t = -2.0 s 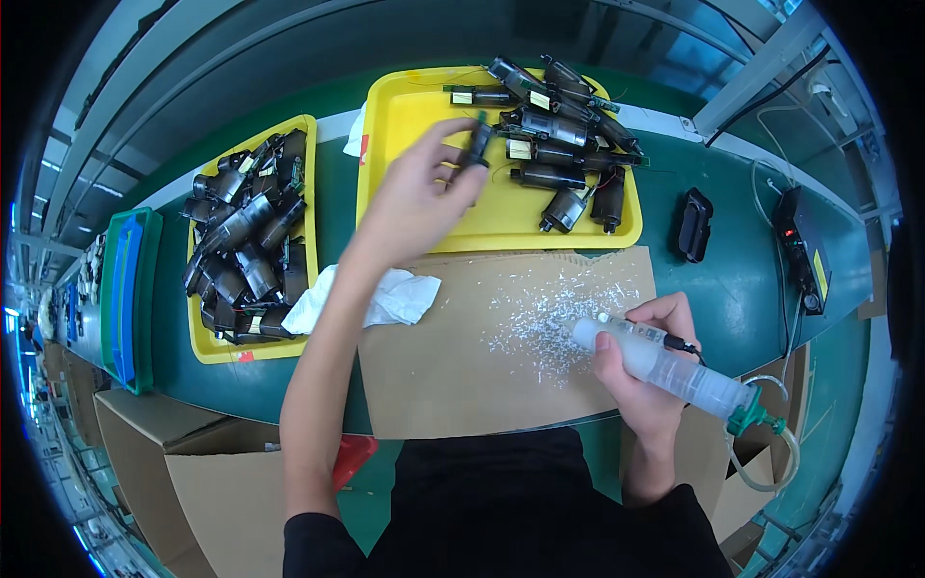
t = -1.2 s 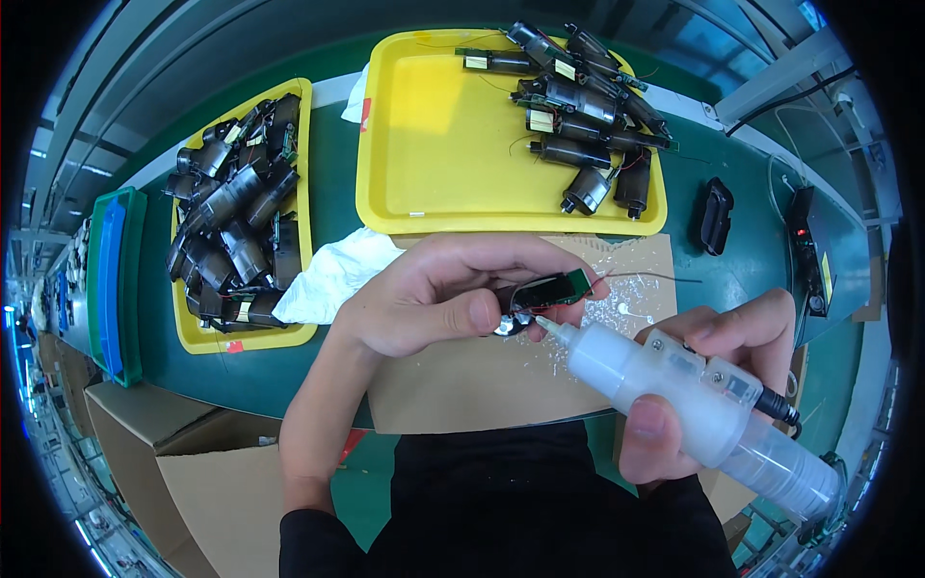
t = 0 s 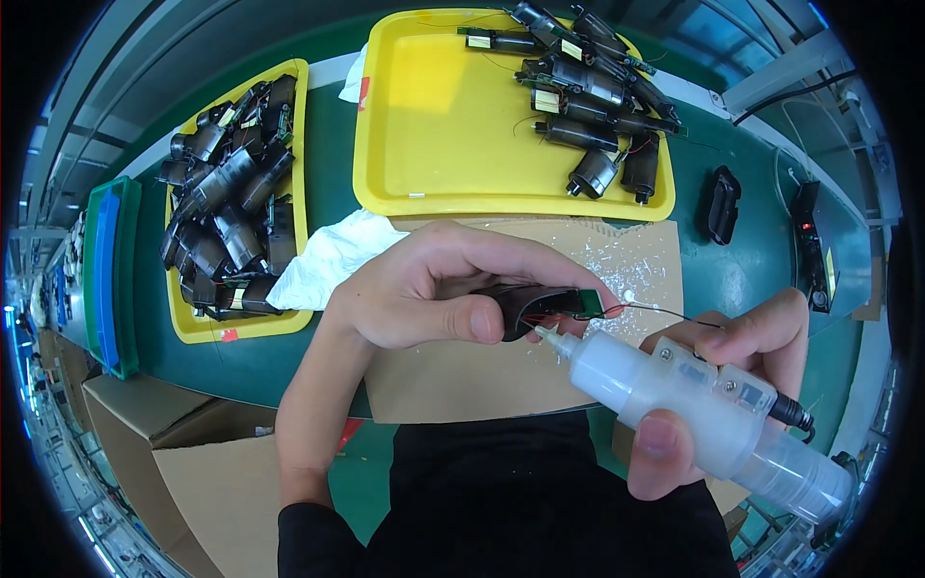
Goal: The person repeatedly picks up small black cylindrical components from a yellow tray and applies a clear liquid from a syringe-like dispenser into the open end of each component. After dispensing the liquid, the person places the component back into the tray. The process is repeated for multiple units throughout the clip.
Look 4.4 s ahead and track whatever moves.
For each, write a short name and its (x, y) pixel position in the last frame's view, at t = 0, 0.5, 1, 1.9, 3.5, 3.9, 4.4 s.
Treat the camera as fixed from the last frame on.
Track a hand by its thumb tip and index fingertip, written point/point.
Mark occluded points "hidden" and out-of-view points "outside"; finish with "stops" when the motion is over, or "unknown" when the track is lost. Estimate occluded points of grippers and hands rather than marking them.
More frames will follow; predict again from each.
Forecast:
white syringe glue dispenser: (701, 419) (694, 422) (698, 429) (703, 426) (713, 358) (737, 365) (718, 416)
black cylindrical component with wires: hidden hidden hidden hidden (514, 126) (503, 192) (551, 287)
left hand: (484, 342)/(574, 285) (485, 347)/(573, 288) (479, 352)/(576, 295) (483, 353)/(573, 292) (533, 157)/(524, 122) (499, 131)/(557, 132) (540, 306)/(593, 255)
right hand: (640, 426)/(721, 336) (635, 434)/(722, 339) (638, 440)/(731, 342) (652, 453)/(747, 347) (648, 319)/(685, 305) (680, 326)/(724, 300) (656, 416)/(717, 334)

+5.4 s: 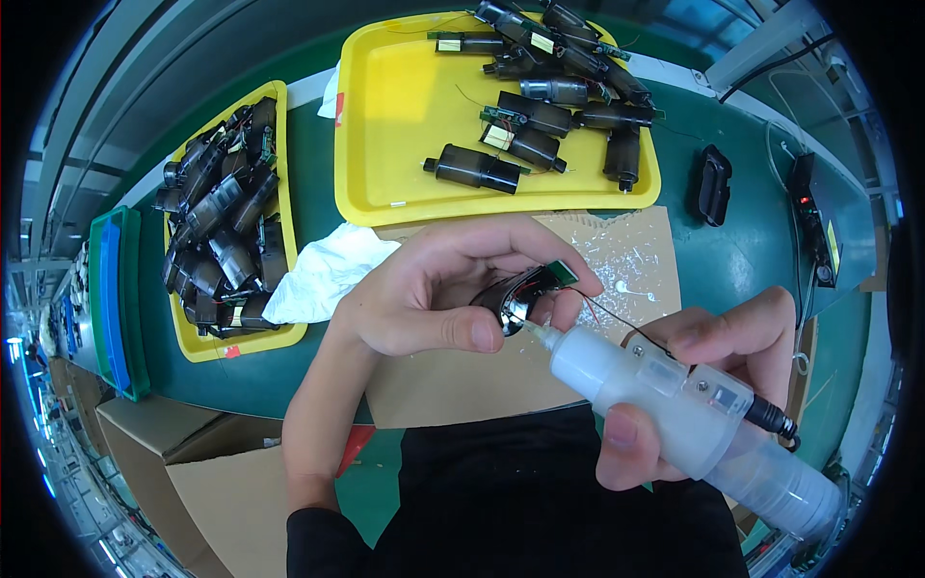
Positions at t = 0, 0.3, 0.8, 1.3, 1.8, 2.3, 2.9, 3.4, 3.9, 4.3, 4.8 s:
white syringe glue dispenser: (685, 423) (678, 428) (673, 442) (672, 443) (678, 448) (678, 447) (693, 382) (654, 340) (644, 346) (649, 342) (655, 346)
black cylindrical component with wires: (516, 296) (511, 299) (510, 307) (503, 309) (505, 314) (504, 316) (406, 223) hidden hidden hidden hidden
black cylindrical component with wires: hidden hidden hidden hidden hidden hidden hidden hidden hidden (430, 107) (393, 103)
bunch of black cylindrical components: (543, 53) (543, 53) (543, 53) (543, 53) (543, 53) (543, 53) (543, 53) (543, 53) (547, 58) (422, 120) (420, 118)
left hand: (501, 359)/(567, 269) (493, 358)/(563, 275) (489, 369)/(560, 286) (481, 381)/(560, 297) (484, 386)/(564, 303) (483, 386)/(566, 311) (444, 256)/(470, 177) (296, 131)/(291, 89) (598, 75)/(579, 33) (446, 114)/(441, 90) (345, 66)/(420, 48)
right hand: (583, 430)/(704, 335) (589, 429)/(683, 355) (585, 442)/(690, 368) (586, 458)/(698, 379) (581, 459)/(702, 374) (584, 463)/(704, 373) (611, 353)/(676, 316) (584, 318)/(619, 300) stops

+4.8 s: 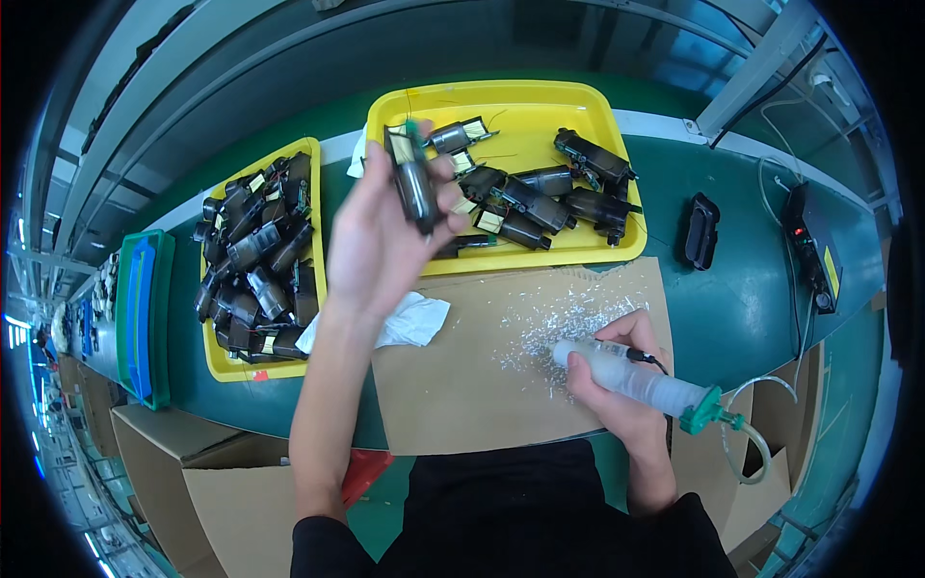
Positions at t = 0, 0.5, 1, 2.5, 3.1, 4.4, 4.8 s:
white syringe glue dispenser: (634, 381) (657, 420) (635, 415) (625, 435) (625, 438) (629, 365) (654, 370)
black cylindrical component with wires: (412, 179) (491, 310) (500, 334) (491, 352) (488, 355) (236, 227) hidden
left hand: (374, 148)/(434, 130) (450, 307)/(535, 271) (466, 346)/(540, 307) (450, 373)/(538, 332) (448, 381)/(539, 339) (245, 222)/(241, 194) (403, 238)/(389, 193)
right hand: (574, 360)/(608, 340) (609, 418)/(683, 348) (577, 414)/(656, 345) (566, 432)/(664, 365) (571, 440)/(665, 367) (570, 352)/(601, 335) (591, 350)/(627, 332)

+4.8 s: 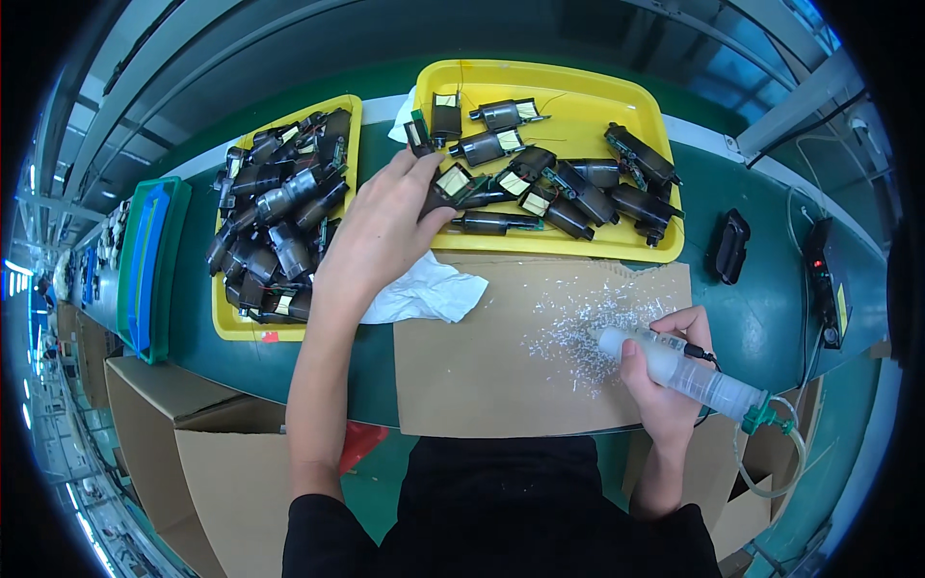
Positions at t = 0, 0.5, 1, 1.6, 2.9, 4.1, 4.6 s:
white syringe glue dispenser: (684, 374) (725, 427) (688, 423) (681, 422) (683, 424) (695, 413) (683, 362)
black cylindrical component with wires: (445, 191) (555, 259) (550, 318) (551, 326) (552, 335) (514, 247) (302, 199)
left hand: (449, 206)/(440, 157) (545, 250)/(601, 213) (510, 321)/(594, 297) (521, 345)/(598, 315) (523, 342)/(587, 333) (516, 275)/(552, 225) (314, 216)/(312, 178)
right hand: (627, 345)/(663, 333) (682, 417)/(747, 370) (634, 428)/(710, 364) (633, 422)/(706, 360) (648, 419)/(713, 371) (641, 389)/(694, 358) (631, 336)/(662, 325)

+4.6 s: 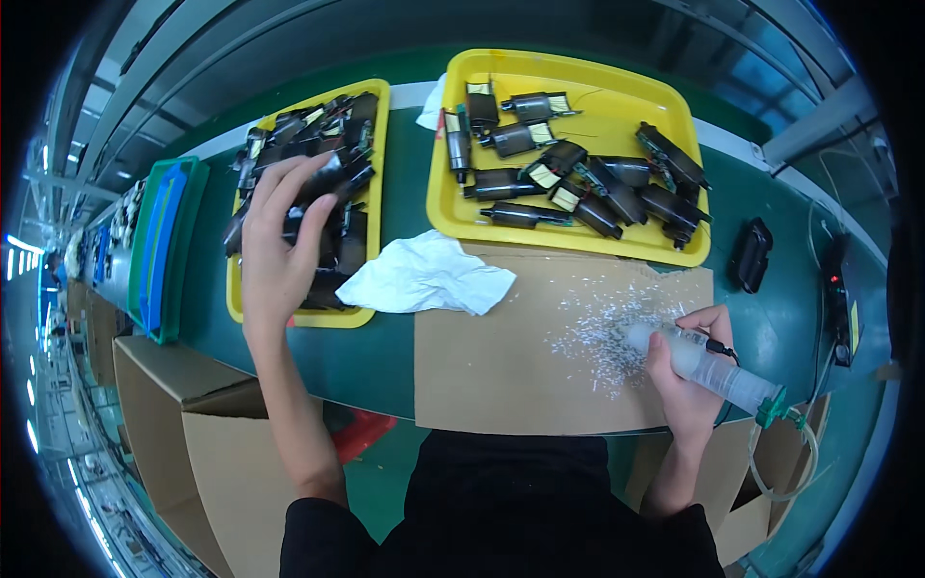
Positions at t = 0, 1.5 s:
white syringe glue dispenser: (704, 368) (720, 413)
black cylindrical component with wires: (457, 143) (581, 302)
left hand: (336, 199)/(336, 160) (557, 291)/(617, 279)
right hand: (655, 339)/(686, 330) (691, 403)/(730, 353)

